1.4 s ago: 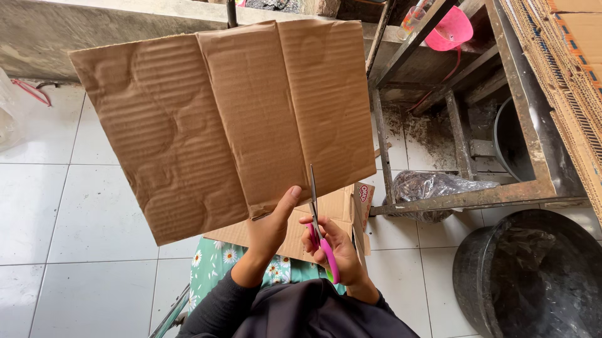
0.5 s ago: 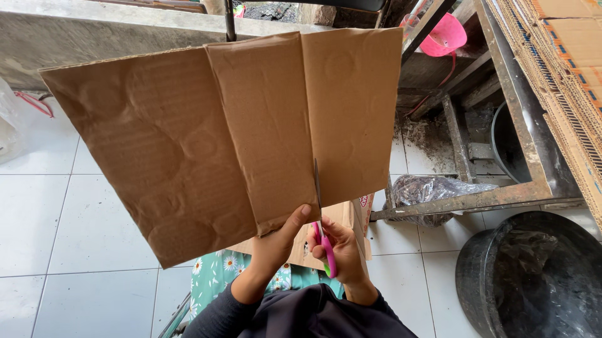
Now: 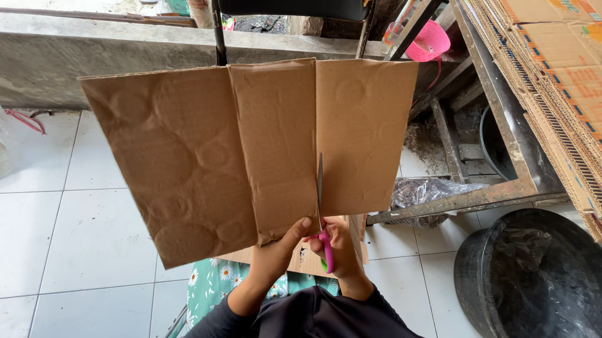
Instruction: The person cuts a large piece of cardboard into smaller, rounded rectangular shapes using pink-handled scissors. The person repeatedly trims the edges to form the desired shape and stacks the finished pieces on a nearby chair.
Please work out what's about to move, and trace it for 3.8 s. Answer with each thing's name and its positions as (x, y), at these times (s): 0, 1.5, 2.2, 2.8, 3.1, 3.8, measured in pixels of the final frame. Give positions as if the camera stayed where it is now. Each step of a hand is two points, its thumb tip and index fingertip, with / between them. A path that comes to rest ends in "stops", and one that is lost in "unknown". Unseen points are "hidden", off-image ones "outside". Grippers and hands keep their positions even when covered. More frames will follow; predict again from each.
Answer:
pink-handled scissors: (323, 225) (323, 218) (315, 244) (323, 217) (338, 207) (334, 210)
wrinkled brown cardboard piece: (246, 155) (265, 172) (171, 138) (223, 172) (255, 174) (256, 168)
left hand: (304, 224)/(308, 220) (303, 242)/(304, 231) (258, 201)/(256, 197) (291, 241)/(296, 236) (307, 249)/(308, 239) (303, 246)/(309, 242)
right hand: (310, 239)/(307, 226) (311, 238)/(304, 229) (338, 264)/(298, 252) (314, 231)/(304, 200) (345, 239)/(313, 188) (324, 241)/(314, 192)

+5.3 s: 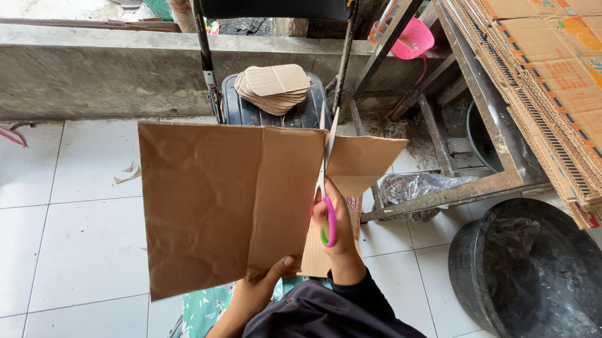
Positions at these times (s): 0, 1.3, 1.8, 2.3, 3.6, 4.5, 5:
pink-handled scissors: (323, 183) (288, 249) (300, 237) (300, 239) (294, 238) (302, 228) (308, 225)
wrinkled brown cardboard piece: (230, 207) (175, 124) (240, 128) (243, 133) (240, 133) (264, 136) (276, 150)
wide cardboard offcut: (362, 164) (290, 158) stops
left hand: (287, 259)/(290, 251) (222, 198)/(187, 181) (256, 211)/(238, 189) (254, 210)/(240, 191) (257, 214)/(247, 198) (273, 229)/(267, 212) (277, 239)/(271, 215)
right hand: (320, 203)/(306, 175) (289, 277)/(269, 239) (302, 262)/(282, 229) (306, 267)/(279, 232) (286, 261)/(280, 235) (287, 249)/(288, 240) (303, 248)/(290, 220)

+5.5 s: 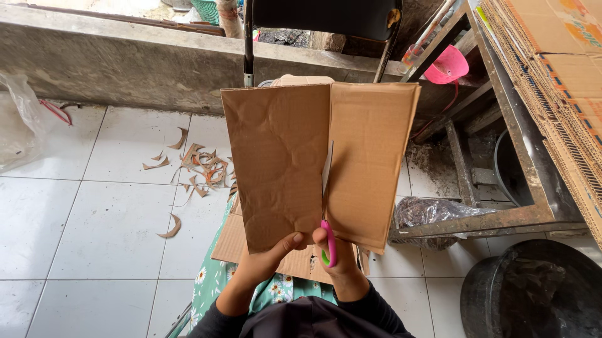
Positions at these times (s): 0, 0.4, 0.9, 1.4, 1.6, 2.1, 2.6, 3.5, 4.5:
pink-handled scissors: (325, 214) (322, 202) (295, 229) (317, 239) (319, 227) (319, 223) (322, 216) (323, 223) (307, 216)
wrinkled brown cardboard piece: (315, 164) (308, 156) (259, 124) (293, 158) (293, 171) (294, 188) (293, 189) (298, 199) (274, 210)
left hand: (297, 236)/(297, 222) (272, 238)/(277, 216) (205, 138)/(209, 143) (230, 147)/(230, 148) (239, 174)/(238, 169) (244, 187)/(245, 190) (242, 190)/(238, 189) (279, 137)/(266, 155) (255, 184)/(244, 180)
right hand: (322, 222)/(315, 215) (315, 213)/(319, 206) (295, 247)/(284, 229) (325, 266)/(300, 233) (322, 246)/(304, 219) (316, 235)/(304, 206) (312, 244)/(312, 201) (310, 245)/(310, 217) (298, 218)/(295, 210)

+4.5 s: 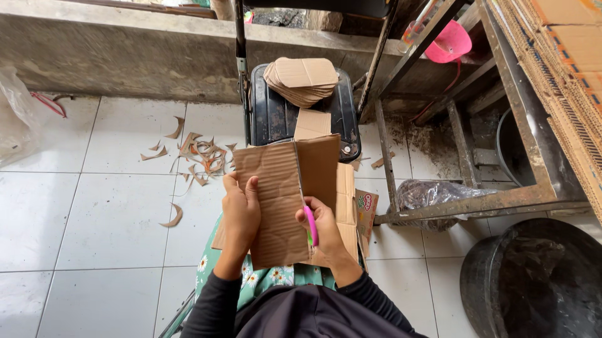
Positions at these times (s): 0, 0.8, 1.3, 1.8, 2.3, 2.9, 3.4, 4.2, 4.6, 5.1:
pink-handled scissors: (307, 208) (304, 185) (298, 210) (297, 215) (282, 220) (279, 176) (287, 183) (288, 208) stops
wrinkled brown cardboard piece: (273, 204) (257, 198) (246, 202) (230, 203) (190, 211) (200, 222) (193, 202) (181, 192) (180, 180) (178, 171)
narrow cardboard offcut: (320, 169) (309, 178) stops
left hand: (252, 178)/(241, 175) (232, 184)/(229, 170) (203, 191)/(202, 175) (190, 185)/(189, 166) (177, 180)/(182, 163) (198, 209)/(185, 193) (257, 213)/(258, 202) (256, 206)/(259, 199) (251, 209)/(253, 203) (182, 196)/(178, 182)
right hand: (297, 211)/(295, 202) (295, 195)/(293, 184) (284, 232)/(287, 198) (285, 240)/(285, 213) (274, 243)/(270, 222) (259, 199)/(266, 177) (263, 206)/(270, 186) (279, 228)/(275, 203) (284, 232)/(278, 209) (280, 233)/(277, 210)

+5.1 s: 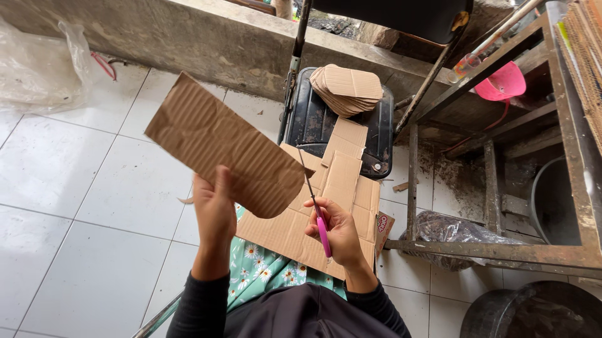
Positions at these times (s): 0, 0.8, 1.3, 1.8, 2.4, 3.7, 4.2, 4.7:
pink-handled scissors: (317, 208) (324, 206) (329, 201) (341, 190) (365, 184) (331, 217) (322, 217) (330, 204)
wrinkled brown cardboard piece: (226, 146) (280, 183) (277, 179) (255, 179) (267, 172) (240, 160) (233, 138) (251, 123)
left hand: (224, 170)/(222, 155) (241, 170)/(247, 169) (241, 165)/(244, 160) (238, 151)/(240, 149) (298, 209)/(286, 197) (284, 201)/(283, 182) (268, 198)/(271, 183) (266, 171)/(267, 150)
right hand: (304, 228)/(306, 206) (307, 219)/(313, 188) (315, 219)/(318, 194) (324, 208)/(326, 187) (327, 192)/(346, 181) (315, 231)/(319, 206) (309, 238)/(310, 214) (321, 220)/(317, 200)

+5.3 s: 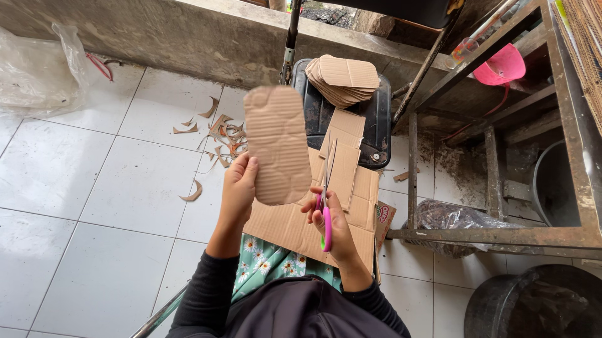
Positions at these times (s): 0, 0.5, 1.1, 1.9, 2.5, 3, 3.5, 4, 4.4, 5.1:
pink-handled scissors: (325, 199) (338, 200) (365, 193) (342, 201) (348, 201) (348, 205) (346, 208) (348, 211) (349, 212) (347, 220)
wrinkled brown cardboard piece: (277, 146) (302, 166) (297, 176) (309, 176) (310, 181) (294, 178) (283, 178) (275, 182) (270, 187) (250, 194)
left hand: (253, 158)/(263, 149) (270, 168)/(275, 161) (262, 167)/(262, 165) (273, 177)/(273, 169) (273, 184)/(273, 173) (260, 171)/(262, 159) (250, 164)/(256, 154) (251, 163)/(257, 153) (250, 168)/(261, 155) (252, 161)/(263, 161)
right hand: (315, 210)/(310, 189) (325, 208)/(327, 192) (350, 201)/(349, 188) (330, 211)/(330, 196) (335, 211)/(337, 196) (332, 216)/(334, 201) (329, 222)/(332, 204) (331, 228)/(334, 205) (334, 228)/(335, 207) (345, 252)/(338, 222)

